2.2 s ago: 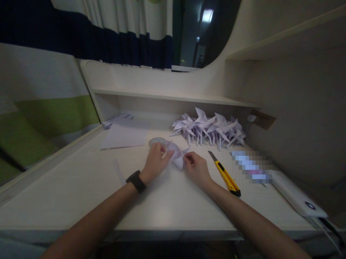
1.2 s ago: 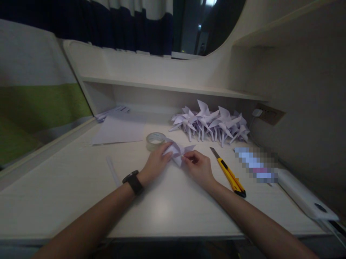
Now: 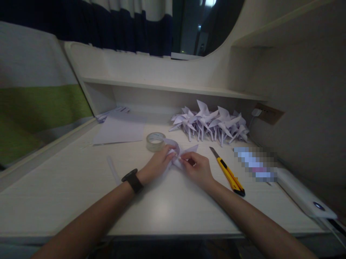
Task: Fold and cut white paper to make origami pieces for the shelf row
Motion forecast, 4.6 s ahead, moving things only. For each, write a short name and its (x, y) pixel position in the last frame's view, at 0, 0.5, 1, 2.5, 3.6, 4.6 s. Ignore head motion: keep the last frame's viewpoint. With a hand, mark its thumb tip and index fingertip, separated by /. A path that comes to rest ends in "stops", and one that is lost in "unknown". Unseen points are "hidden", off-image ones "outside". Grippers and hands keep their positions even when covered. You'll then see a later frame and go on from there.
left hand: (174, 153)/(178, 151) (172, 150)/(173, 150) (172, 152)/(171, 159) stops

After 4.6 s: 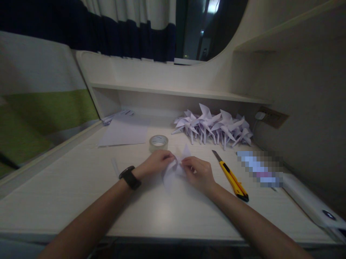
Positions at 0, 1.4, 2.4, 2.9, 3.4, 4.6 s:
white paper pinwheel head: (177, 163) (178, 163) (178, 163) (180, 154) (183, 152) (188, 149)
left hand: (174, 158)/(173, 164) (173, 160)/(173, 166) (174, 163)/(174, 170) (173, 147)/(169, 147) (178, 152)/(179, 149) (183, 154)/(185, 147)
right hand: (187, 166)/(183, 169) (185, 168)/(181, 168) (185, 170)/(180, 170) (191, 160)/(188, 159) (194, 155)/(192, 154) (193, 159)/(190, 155)

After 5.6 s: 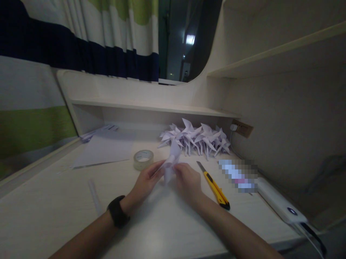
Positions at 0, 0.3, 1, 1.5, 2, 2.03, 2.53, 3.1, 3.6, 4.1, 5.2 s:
white paper pinwheel head: (171, 163) (171, 163) (167, 168) (166, 179) (165, 181) (165, 182) (166, 180) (167, 179) stops
left hand: (166, 169)/(169, 162) (167, 170)/(170, 163) (164, 167)/(166, 166) (163, 170)/(161, 178) (163, 169)/(160, 178) (163, 169)/(160, 178) (163, 172)/(160, 181) (161, 172)/(159, 180) (163, 172)/(160, 180) (163, 172)/(163, 178) (165, 171)/(161, 180)
right hand: (178, 172)/(173, 169) (178, 171)/(174, 169) (175, 171)/(172, 172) (174, 173)/(171, 175) (175, 176)/(172, 180) (175, 175)/(172, 179) (174, 177)/(172, 181) (171, 177)/(168, 179) (172, 177)/(170, 180) (171, 176)/(167, 174) (171, 174)/(166, 175)

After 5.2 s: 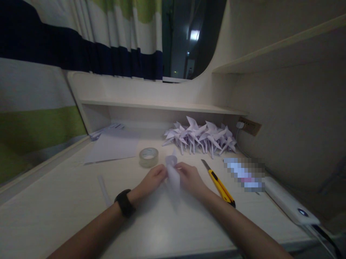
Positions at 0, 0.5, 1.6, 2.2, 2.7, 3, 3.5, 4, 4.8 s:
white paper pinwheel head: (173, 174) (173, 173) (173, 176) (173, 174) (172, 176) (171, 177) (172, 178) (172, 173) (182, 162)
rolled white paper stick: (105, 191) (105, 191) (105, 191) (105, 191) (105, 191) (105, 191) (105, 191) (105, 191) (106, 198)
left hand: (170, 169)/(166, 177) (168, 167)/(165, 175) (167, 167)/(165, 177) (167, 169)/(165, 177) (167, 169)/(165, 176) (168, 169)/(165, 177) (168, 170)/(166, 176) (168, 167)/(167, 174) (104, 199)/(108, 206)
right hand: (176, 171)/(171, 172) (176, 171)/(172, 171) (177, 173)/(174, 174) (177, 178)/(175, 177) (177, 174)/(173, 175) (177, 177)/(172, 177) (178, 177)/(173, 178) (177, 174)/(173, 176) (184, 167)/(182, 169)

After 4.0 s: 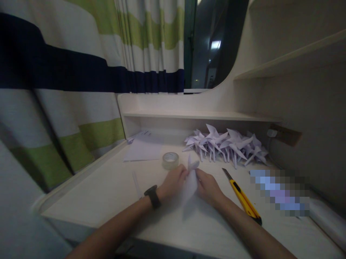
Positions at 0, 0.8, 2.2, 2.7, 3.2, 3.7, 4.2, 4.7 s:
white paper pinwheel head: (191, 177) (201, 167) (195, 171) (195, 171) (195, 170) (194, 172) (193, 173) (190, 177)
rolled white paper stick: (137, 185) (138, 189) (179, 171) (179, 177) (176, 183) (175, 186) (173, 189) (175, 197)
left hand: (188, 171)/(186, 177) (137, 189)/(139, 195) (187, 170)/(190, 168) (188, 171)/(192, 168) (188, 170)/(190, 175) (187, 173)/(190, 178) (187, 169)/(185, 177) (186, 169)/(181, 178)
right hand: (195, 178)/(192, 179) (202, 172)/(200, 174) (199, 174)/(197, 173) (198, 175)/(197, 174) (198, 174)/(197, 175) (199, 179)/(198, 182) (196, 178)/(196, 179) (194, 180)/(193, 181)

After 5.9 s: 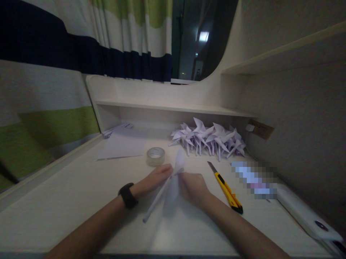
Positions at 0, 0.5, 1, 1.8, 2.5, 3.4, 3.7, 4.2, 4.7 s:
white paper pinwheel head: (176, 175) (177, 175) (180, 172) (185, 166) (185, 166) (186, 164) (184, 163) stops
rolled white paper stick: (158, 196) (158, 199) (169, 203) (168, 199) (169, 182) stops
left hand: (174, 170)/(171, 177) (175, 170)/(169, 177) (173, 168)/(170, 176) (177, 179)/(172, 184) (174, 175)/(176, 176) stops
right hand: (179, 180)/(179, 182) (179, 180)/(178, 180) (184, 179)/(181, 178) (188, 171)/(186, 171) (190, 167)/(188, 170) (188, 169)/(185, 168) stops

